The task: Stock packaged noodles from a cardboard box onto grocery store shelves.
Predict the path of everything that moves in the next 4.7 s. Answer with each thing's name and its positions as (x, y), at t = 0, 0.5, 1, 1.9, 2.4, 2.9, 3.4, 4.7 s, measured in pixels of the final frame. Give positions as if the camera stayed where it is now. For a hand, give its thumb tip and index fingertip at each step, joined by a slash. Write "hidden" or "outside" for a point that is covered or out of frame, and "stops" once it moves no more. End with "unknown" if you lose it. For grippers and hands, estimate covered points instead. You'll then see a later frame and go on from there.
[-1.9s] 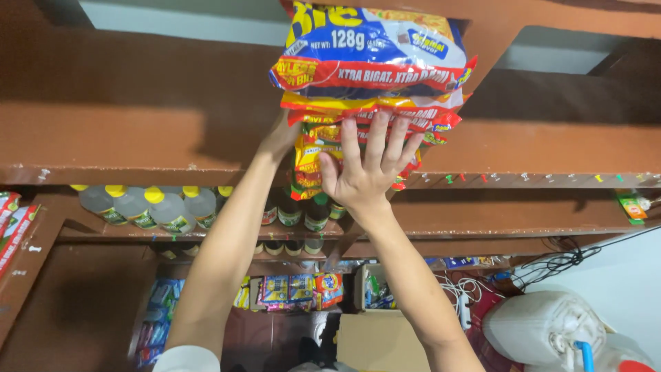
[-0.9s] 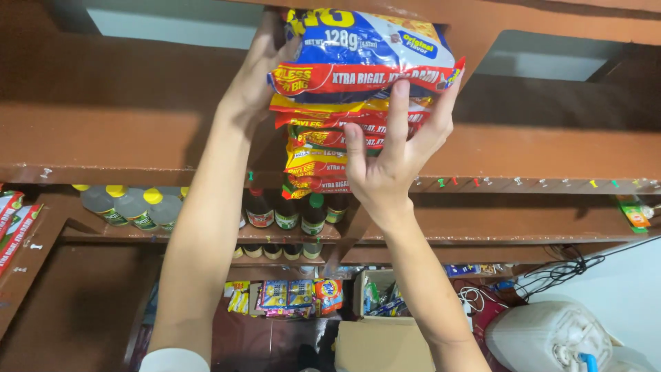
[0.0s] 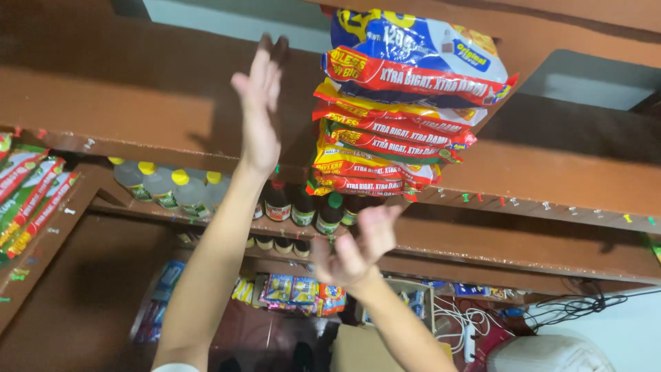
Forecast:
left hand: (237, 81)/(266, 34) (193, 297)/(226, 257) outside outside outside outside outside outside
right hand: (322, 233)/(346, 232) (243, 317)/(250, 277) outside outside outside outside outside outside

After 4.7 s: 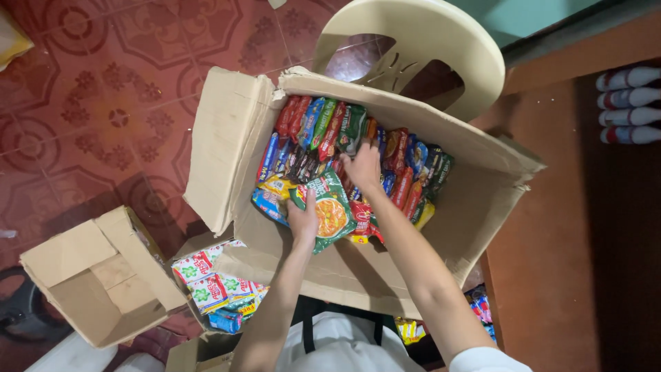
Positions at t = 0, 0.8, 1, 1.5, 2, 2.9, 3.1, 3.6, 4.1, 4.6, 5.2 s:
dark green Pancit Canton noodle packet: (326, 211) (331, 211) (339, 212) (331, 208) (428, 321) outside outside outside outside outside outside
dark green Pancit Canton noodle packet: (351, 129) (398, 180) (410, 203) (440, 266) (480, 343) outside outside outside outside outside outside
left hand: (311, 190)/(300, 194) (320, 192)/(304, 196) (328, 197)/(307, 193) (317, 190)/(317, 195) (455, 297)/(465, 307) outside outside outside outside outside outside
right hand: (343, 154)/(361, 141) (432, 191)/(409, 174) (445, 221)/(428, 203) (475, 280)/(461, 259) (462, 364)/(480, 356) outside outside outside outside outside outside

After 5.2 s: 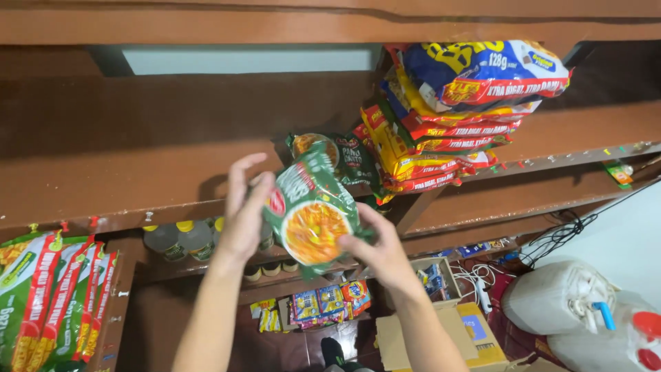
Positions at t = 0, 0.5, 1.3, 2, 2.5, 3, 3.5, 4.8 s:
dark green Pancit Canton noodle packet: (312, 212) (313, 156) (331, 151) (337, 152) (330, 147) (334, 155) (334, 155) hidden
left hand: (268, 180)/(263, 158) (271, 155)/(257, 127) (307, 134)/(301, 125) (315, 145)/(312, 120) (311, 144)/(276, 100) (265, 267)/(234, 230) outside outside
right hand: (340, 238)/(342, 206) (386, 212)/(389, 194) (326, 187)/(332, 152) (311, 185)/(337, 145) (320, 184)/(337, 146) (304, 279)/(306, 260) outside outside

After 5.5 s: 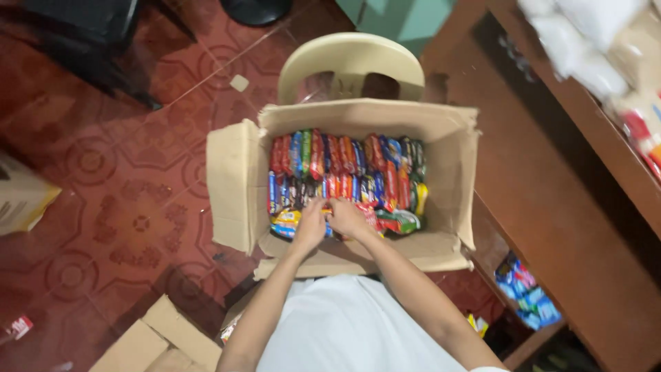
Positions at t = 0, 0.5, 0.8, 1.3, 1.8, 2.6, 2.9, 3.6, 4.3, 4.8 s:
red Pancit Canton noodle packet: (317, 154) (316, 155) (307, 178) (310, 195) (324, 199) (420, 242) (483, 302) outside outside outside
left hand: (320, 214)/(324, 199) (307, 221)/(300, 204) (320, 215)/(292, 187) (310, 200)/(307, 192) (304, 193)/(322, 193) (419, 242)/(419, 231) (483, 302)/(483, 286) outside outside outside
right hand: (327, 213)/(331, 205) (312, 193)/(311, 174) (307, 191)/(309, 190) (323, 172)/(325, 165) (355, 169)/(349, 181) (472, 233)/(455, 232) (544, 314)/(519, 306) outside outside outside

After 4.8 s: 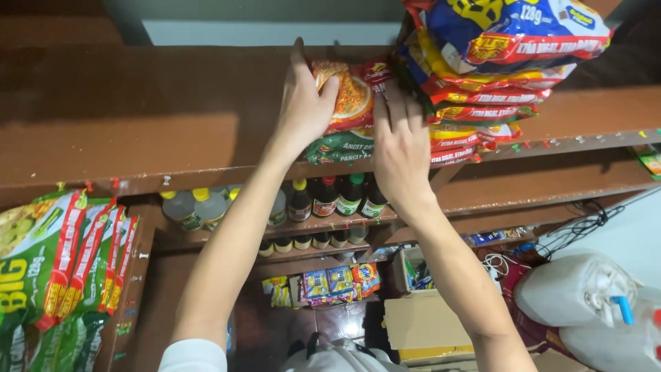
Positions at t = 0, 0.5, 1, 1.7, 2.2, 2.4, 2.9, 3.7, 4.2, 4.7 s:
red Pancit Canton noodle packet: (349, 95) (361, 99) (358, 106) (330, 101) stops
left hand: (334, 79)/(295, 39) (355, 90)/(351, 69) (354, 77)/(337, 34) (320, 333)/(301, 312) outside outside outside outside outside outside
right hand: (382, 132)/(382, 93) (376, 126)/(379, 91) (378, 127)/(379, 90) (345, 324)/(335, 312) outside outside outside outside outside outside

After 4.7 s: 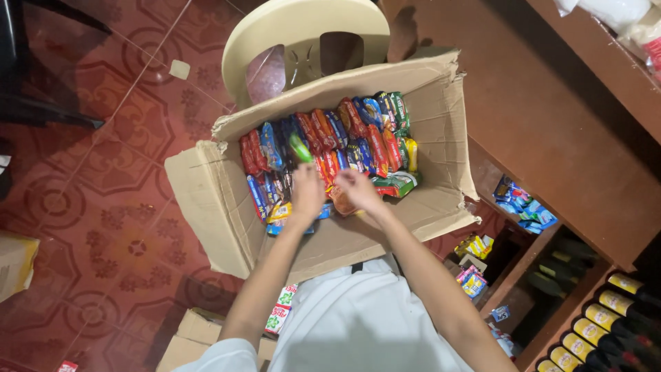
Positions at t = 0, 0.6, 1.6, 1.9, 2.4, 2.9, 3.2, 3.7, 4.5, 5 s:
light green Pancit Canton noodle packet: (301, 150) (370, 193) (570, 305) outside outside outside outside outside outside outside
left hand: (318, 181)/(314, 165) (360, 190)/(362, 178) (606, 297)/(576, 287) outside/(650, 352) outside outside outside outside outside outside
right hand: (335, 183)/(334, 177) (371, 187)/(366, 173) (593, 316)/(570, 304) outside/(606, 367) outside outside outside outside outside outside

